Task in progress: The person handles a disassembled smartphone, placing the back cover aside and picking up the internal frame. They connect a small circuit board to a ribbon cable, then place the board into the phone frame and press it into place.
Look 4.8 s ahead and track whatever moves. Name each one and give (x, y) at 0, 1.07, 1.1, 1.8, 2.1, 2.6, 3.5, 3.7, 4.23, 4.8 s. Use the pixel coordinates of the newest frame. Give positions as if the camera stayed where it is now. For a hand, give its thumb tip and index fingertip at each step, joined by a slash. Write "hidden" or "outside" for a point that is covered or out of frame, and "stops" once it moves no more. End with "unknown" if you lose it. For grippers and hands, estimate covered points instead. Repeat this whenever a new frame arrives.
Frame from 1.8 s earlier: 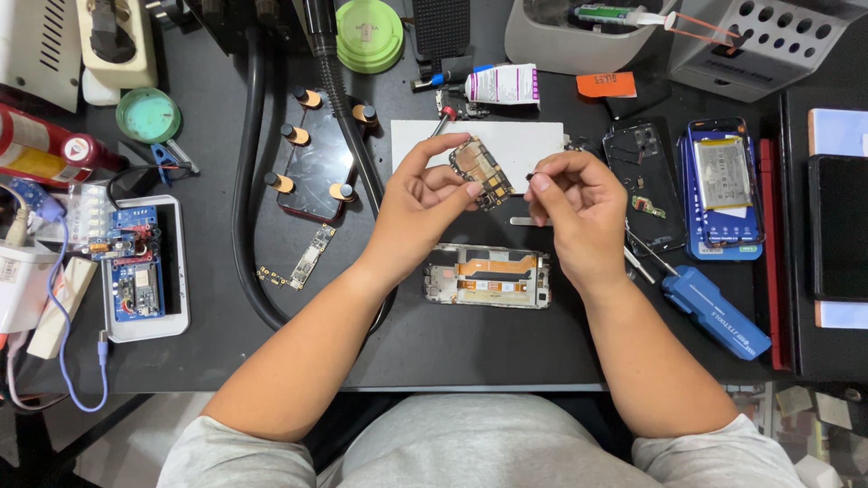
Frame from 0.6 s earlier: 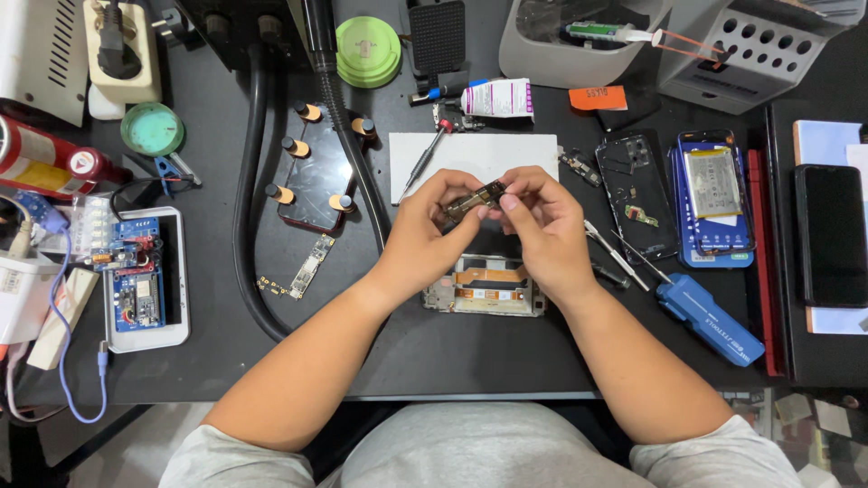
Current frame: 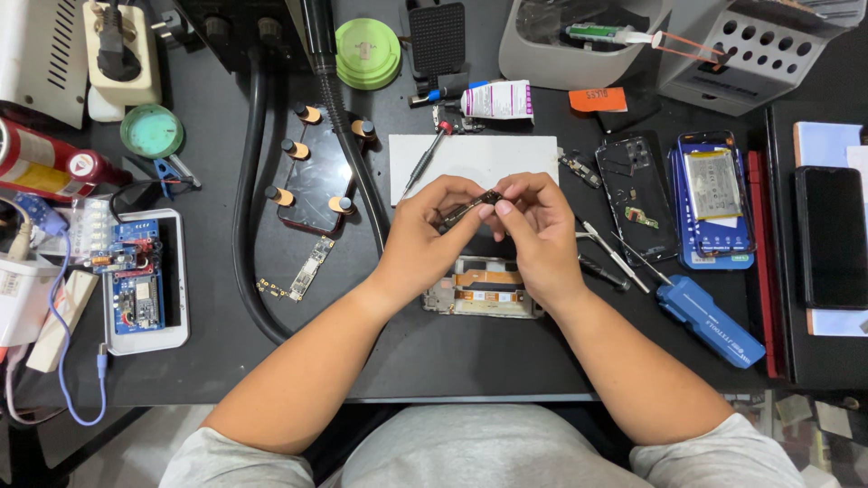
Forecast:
phone motherboard with copper shields: (469, 210) (464, 214) (464, 214) (468, 207) (473, 197) (479, 195) (492, 204) (494, 205) (501, 201) (495, 194)
left hand: (485, 212)/(483, 197) (475, 216)/(480, 194) (475, 216)/(480, 194) (468, 210)/(471, 186) (461, 198)/(464, 180) (467, 199)/(466, 175) (481, 215)/(484, 193) (482, 217)/(484, 195) (485, 210)/(484, 188) (478, 206)/(478, 182)
right hand: (501, 205)/(507, 196) (516, 206)/(524, 200) (518, 205)/(525, 199) (512, 199)/(514, 187) (520, 191)/(522, 182) (503, 207)/(508, 195) (497, 219)/(521, 170) (497, 220)/(523, 167) (501, 215)/(528, 166) (500, 210)/(542, 147)

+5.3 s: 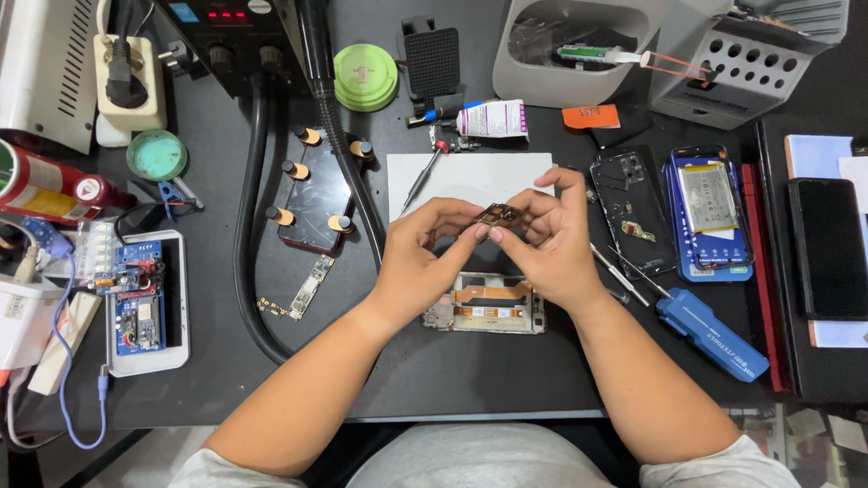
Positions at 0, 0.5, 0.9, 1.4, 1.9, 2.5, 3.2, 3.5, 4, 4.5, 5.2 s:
phone motherboard with copper shields: (496, 218) (489, 213) (487, 213) (490, 217) (495, 221) (494, 221) (487, 218) (490, 219) (497, 221) (496, 220) (472, 220)
right hand: (495, 232)/(534, 186) (493, 229)/(533, 186) (494, 230)/(534, 176) (496, 231)/(536, 174) (497, 233)/(525, 179) (497, 236)/(524, 176) (498, 238)/(536, 173) (497, 235)/(537, 173) (496, 236)/(532, 177) (492, 235)/(523, 189) (493, 229)/(494, 217)

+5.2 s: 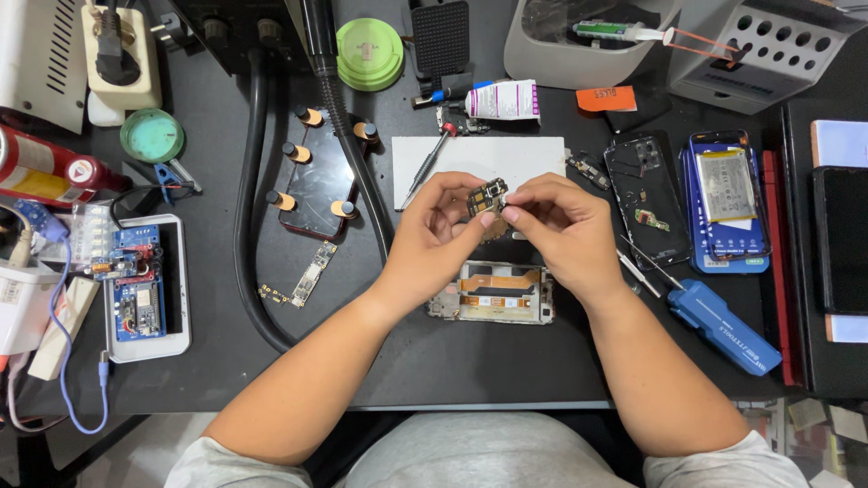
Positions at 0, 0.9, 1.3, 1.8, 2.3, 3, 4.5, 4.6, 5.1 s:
left hand: (490, 220)/(484, 186) (489, 223)/(485, 202) (498, 229)/(489, 205) (497, 228)/(487, 204) (497, 228)/(488, 206) (499, 228)/(492, 202) (496, 233)/(491, 203) (495, 234)/(491, 206) (495, 229)/(491, 195)
right hand: (509, 216)/(510, 203) (499, 222)/(500, 214) (511, 219)/(514, 207) (509, 219)/(515, 205) (511, 217)/(516, 203) (512, 219)/(530, 175) (512, 221)/(519, 200) (512, 223)/(519, 198) (508, 224)/(512, 191)

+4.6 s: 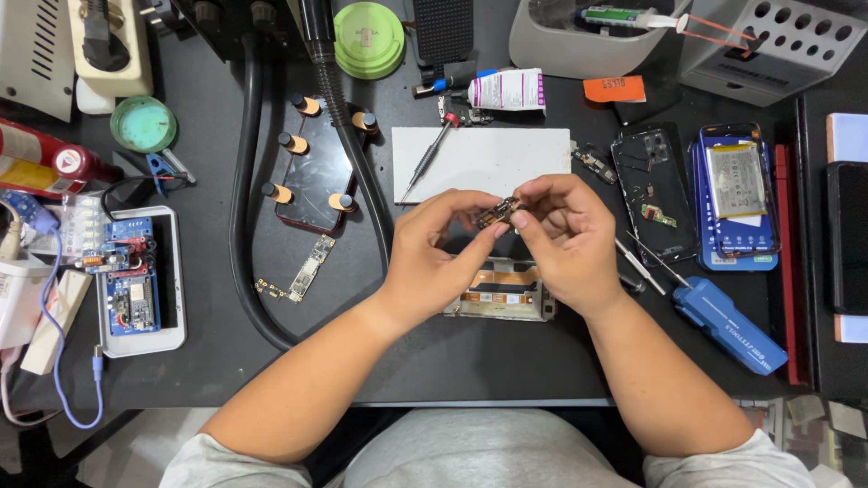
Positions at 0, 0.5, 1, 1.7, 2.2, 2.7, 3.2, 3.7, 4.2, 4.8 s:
phone motherboard with copper shields: (496, 213) (497, 208) (512, 218) (470, 190) (468, 205) (465, 196) (464, 195) (465, 193) (468, 191) (474, 192)
left hand: (500, 231)/(497, 201) (500, 225)/(496, 189) (483, 240)/(496, 238) (469, 196)/(448, 167) (468, 197)/(466, 179) (479, 194)/(481, 184) (492, 208)/(480, 182) (487, 203)/(481, 182) (491, 199)/(483, 179) (491, 202)/(474, 174)
right hand: (517, 218)/(526, 193) (513, 220)/(518, 186) (518, 236)/(533, 216) (525, 206)/(538, 187) (597, 154)/(605, 157) (553, 164)/(567, 168) (542, 170)/(558, 171) stops

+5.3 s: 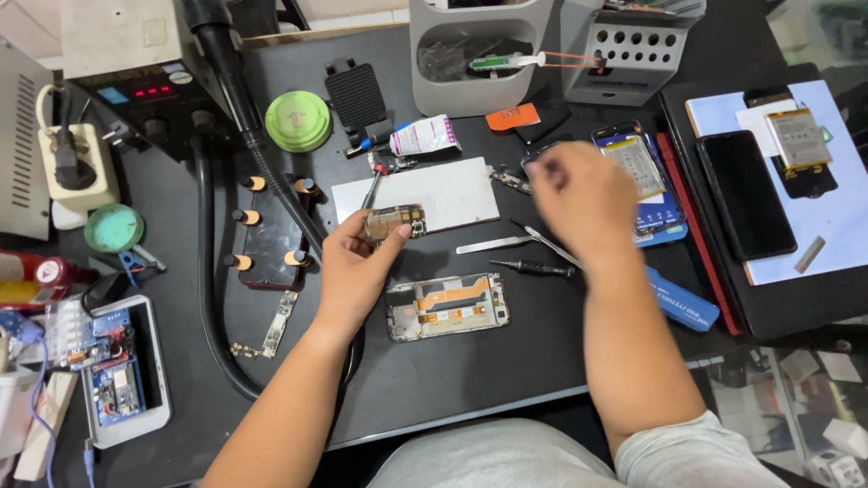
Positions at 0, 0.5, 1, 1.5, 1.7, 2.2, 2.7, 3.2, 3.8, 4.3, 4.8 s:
left hand: (405, 231)/(401, 218) (404, 230)/(403, 218) (408, 225)/(406, 215) (402, 216)/(400, 205) (397, 213)/(396, 199) (398, 213)/(398, 203) (398, 215)/(395, 206) (399, 216)/(396, 207) (399, 216)/(396, 207) (398, 215)/(392, 201) (392, 218)/(378, 196)
right hand: (529, 172)/(541, 168) (550, 192)/(552, 186) (546, 184)/(551, 183) (545, 181)/(551, 182) (546, 175)/(556, 176) (550, 169)/(564, 175) (548, 167)/(564, 173) (548, 177)/(561, 178) (550, 177)/(555, 176) (545, 171)/(560, 177) (550, 178)/(555, 178)

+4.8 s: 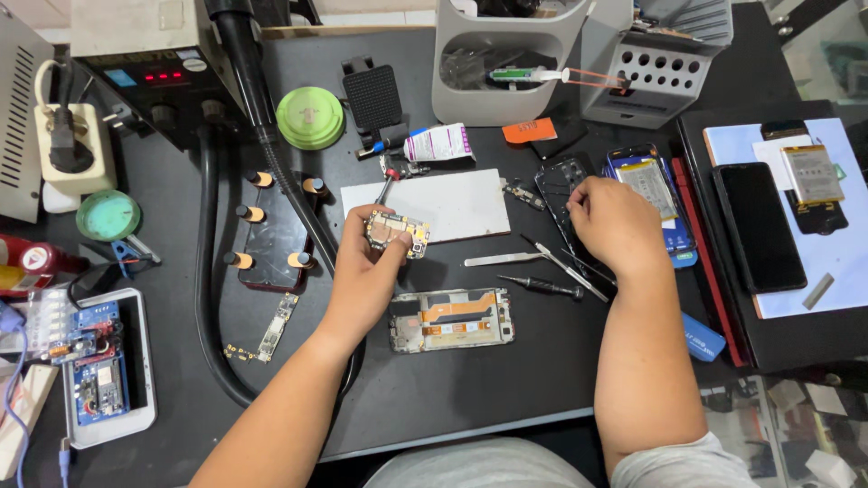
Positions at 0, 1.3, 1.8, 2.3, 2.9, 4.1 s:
phone motherboard with copper shields: (397, 235) (397, 226) (404, 219) (398, 208) (425, 216) (428, 223)
left hand: (406, 240)/(392, 215) (399, 230)/(385, 212) (407, 228)/(392, 219) (405, 221)/(385, 221) (431, 234)/(421, 211) (432, 230)/(418, 214)
right hand: (574, 207)/(580, 206) (580, 201)/(586, 202) (563, 193)/(578, 195) (547, 183)/(564, 185) (438, 249)/(452, 195) (447, 241)/(453, 201)

